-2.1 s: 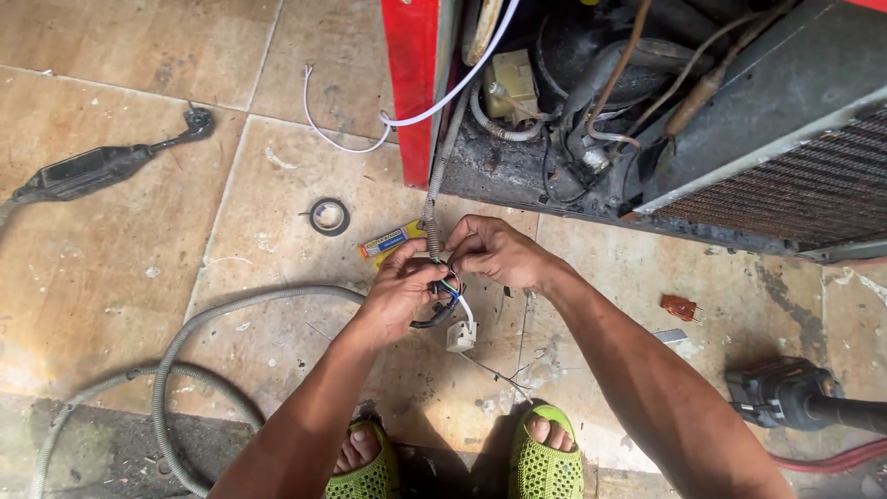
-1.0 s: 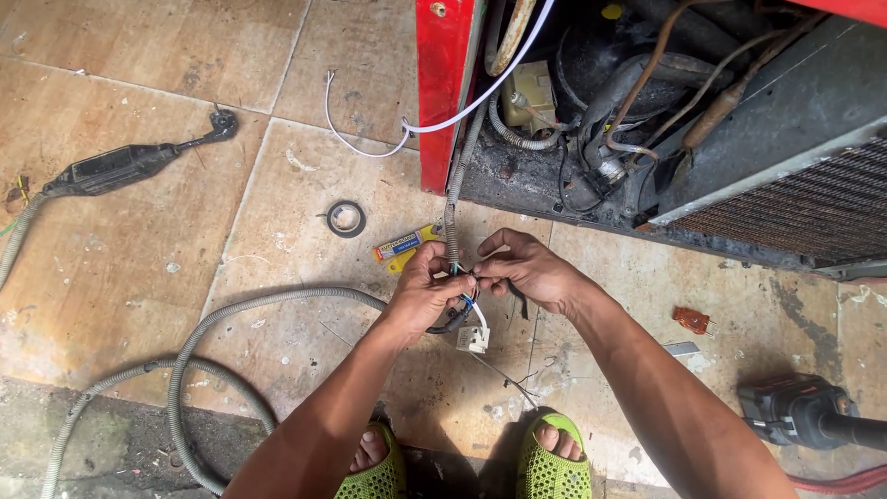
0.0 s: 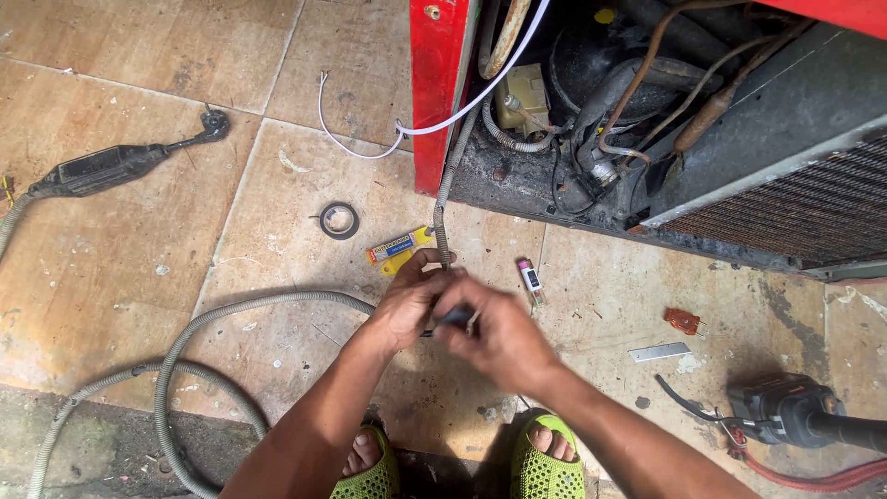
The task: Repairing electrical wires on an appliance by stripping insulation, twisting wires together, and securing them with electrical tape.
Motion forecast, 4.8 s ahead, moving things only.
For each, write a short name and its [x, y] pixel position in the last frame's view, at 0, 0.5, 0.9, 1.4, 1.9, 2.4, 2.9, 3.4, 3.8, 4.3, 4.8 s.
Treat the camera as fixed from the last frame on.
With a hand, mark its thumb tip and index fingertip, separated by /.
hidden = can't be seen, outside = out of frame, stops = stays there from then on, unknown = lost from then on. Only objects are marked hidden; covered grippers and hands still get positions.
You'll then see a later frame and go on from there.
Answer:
grey corrugated cable with wires and white connector: [445, 284] [452, 293] [452, 299] [453, 303] [458, 299] [451, 299] [453, 298] [455, 298] [455, 296] [458, 298] [455, 304]
strip of black tape: [456, 317] hidden hidden hidden hidden hidden hidden hidden [471, 281] [475, 283] [479, 285]
left hand: [457, 275]/[448, 263] [457, 283]/[453, 263] [452, 276]/[449, 266] [454, 285]/[457, 270] [470, 306]/[460, 274] [457, 287]/[452, 273] [445, 284]/[439, 271] [459, 284]/[452, 271] stops
right hand: [437, 343]/[438, 319] [458, 282]/[459, 275] [458, 303]/[461, 293] [464, 306]/[470, 299] [466, 304]/[468, 304] [472, 280]/[460, 292] [471, 289]/[472, 289] [473, 295]/[470, 294] [481, 291]/[485, 287] [474, 300]/[463, 275] [493, 284]/[480, 273]

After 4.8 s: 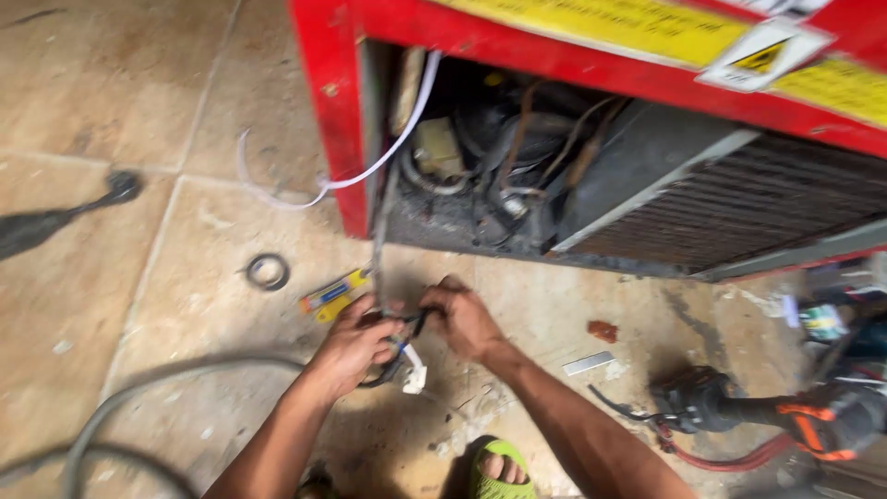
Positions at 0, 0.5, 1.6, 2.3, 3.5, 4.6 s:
left hand: [404, 321]/[400, 302] [398, 320]/[397, 297] [396, 310]/[394, 302] [394, 305]/[390, 301] [394, 317]/[398, 311] [394, 315]/[406, 298]
right hand: [432, 316]/[418, 307] [416, 311]/[423, 312] [416, 296]/[423, 300] [406, 324]/[413, 317] [407, 329]/[413, 321] [415, 317]/[415, 326]

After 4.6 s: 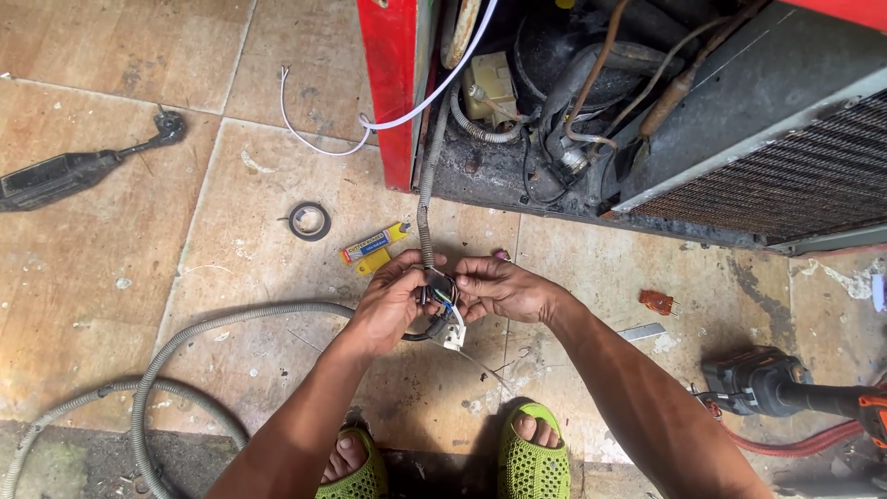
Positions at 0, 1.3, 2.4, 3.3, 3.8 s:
grey corrugated cable with wires and white connector: [439, 291] hidden [426, 298] stops
left hand: [433, 276]/[446, 259] [288, 290]/[288, 278] [450, 259]/[432, 275] [428, 282]/[428, 273] [428, 280]/[423, 274]
right hand: [455, 279]/[454, 288] [198, 278]/[202, 278] [497, 330]/[520, 315] [560, 332]/[563, 325] [562, 329]/[562, 300]

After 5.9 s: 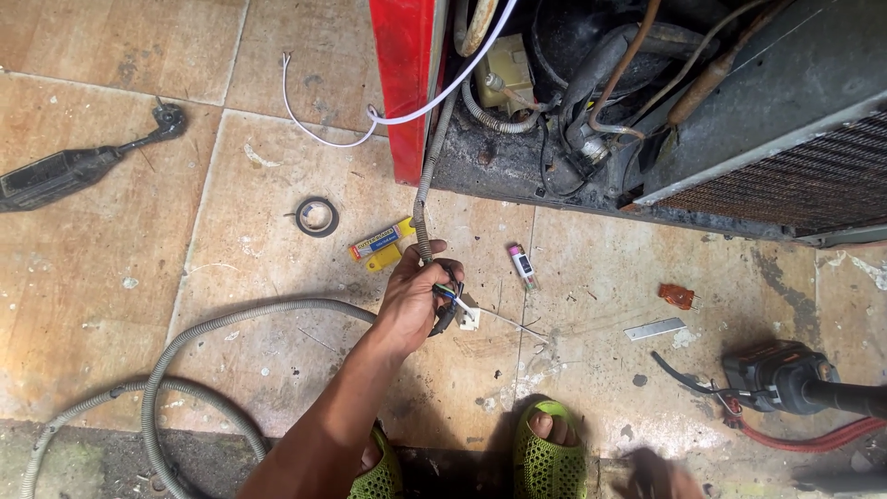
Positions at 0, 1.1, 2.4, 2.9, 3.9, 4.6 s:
black electrical tape roll: [316, 216] [316, 216] [418, 262] [477, 328] [471, 335] [478, 333]
left hand: [448, 279]/[439, 246] [430, 264]/[427, 252] [428, 298]/[401, 221] [482, 369]/[481, 311] [505, 378]/[487, 338] [507, 370]/[490, 330]
right hand: [606, 455]/[617, 427] [448, 285]/[456, 288] [488, 258]/[485, 256] [526, 321]/[529, 315] [517, 337]/[524, 337] [518, 345]/[516, 325]

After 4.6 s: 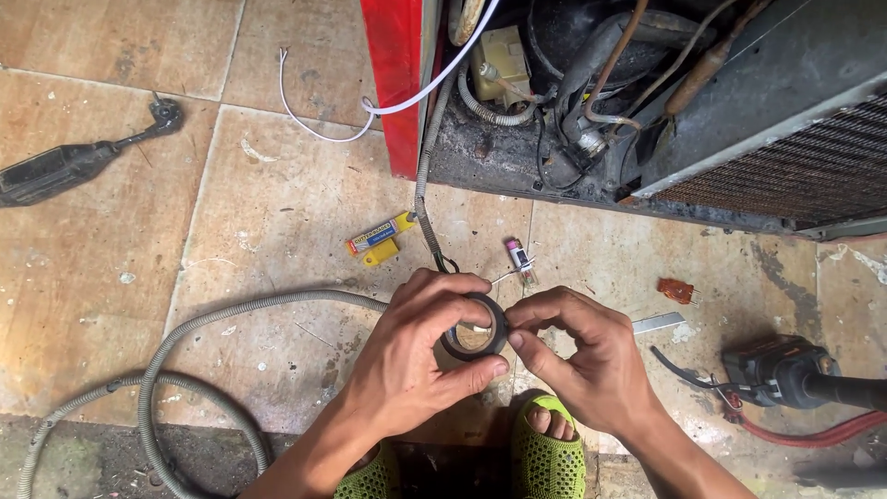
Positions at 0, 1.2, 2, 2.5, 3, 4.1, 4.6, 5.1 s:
black electrical tape roll: [474, 327] [457, 373] [419, 373] [393, 353] [419, 426] [395, 403] [404, 439] [347, 421]
strip of black tape: hidden hidden [476, 366] [481, 340] hidden [439, 405] [468, 372] [492, 345]
left hand: [503, 364]/[486, 324] [472, 403]/[463, 384] [442, 403]/[411, 387] [415, 385]/[390, 363] [457, 477]/[419, 437] [432, 430]/[384, 404] [442, 457]/[429, 412] [356, 406]/[345, 398]
right hand: [514, 339]/[512, 319] [487, 382]/[496, 385] [512, 358]/[523, 366] [569, 329]/[531, 330] [447, 438]/[433, 352] [456, 396]/[464, 401] [599, 350]/[595, 346] [497, 393]/[506, 415]

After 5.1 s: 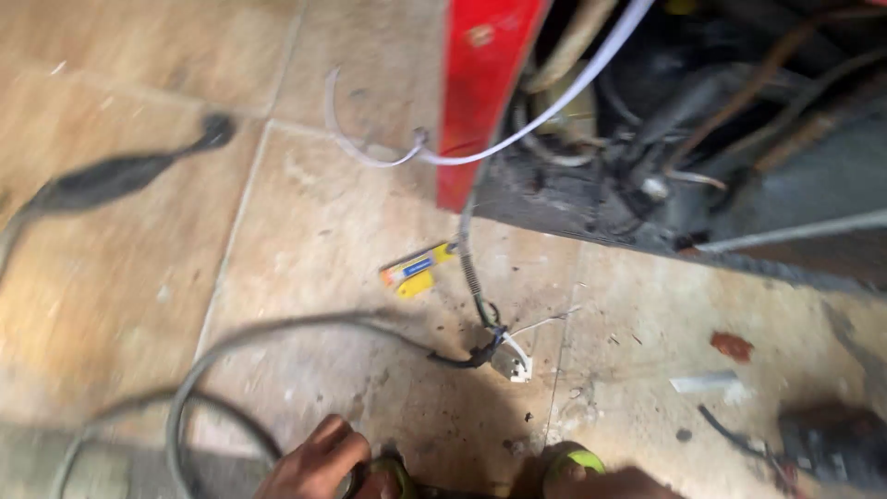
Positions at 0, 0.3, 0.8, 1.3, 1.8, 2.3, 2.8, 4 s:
black electrical tape roll: [371, 481] [356, 242] [348, 245] stops
strip of black tape: [534, 416] [547, 398] [529, 404] [532, 423] [531, 388] [499, 313] [506, 329] [529, 318]
left hand: [381, 461]/[369, 451] [382, 259]/[360, 232] [524, 414]/[520, 401] [529, 408]/[524, 421] [513, 383]/[510, 390] [487, 307]/[468, 268] [475, 316]/[460, 265] [498, 328]/[486, 290]
right hand: outside [546, 368]/[574, 369] [516, 420]/[539, 388] [539, 444]/[539, 415] [537, 391]/[541, 379] [499, 319]/[502, 295] [493, 322]/[495, 301] [508, 332]/[523, 303]

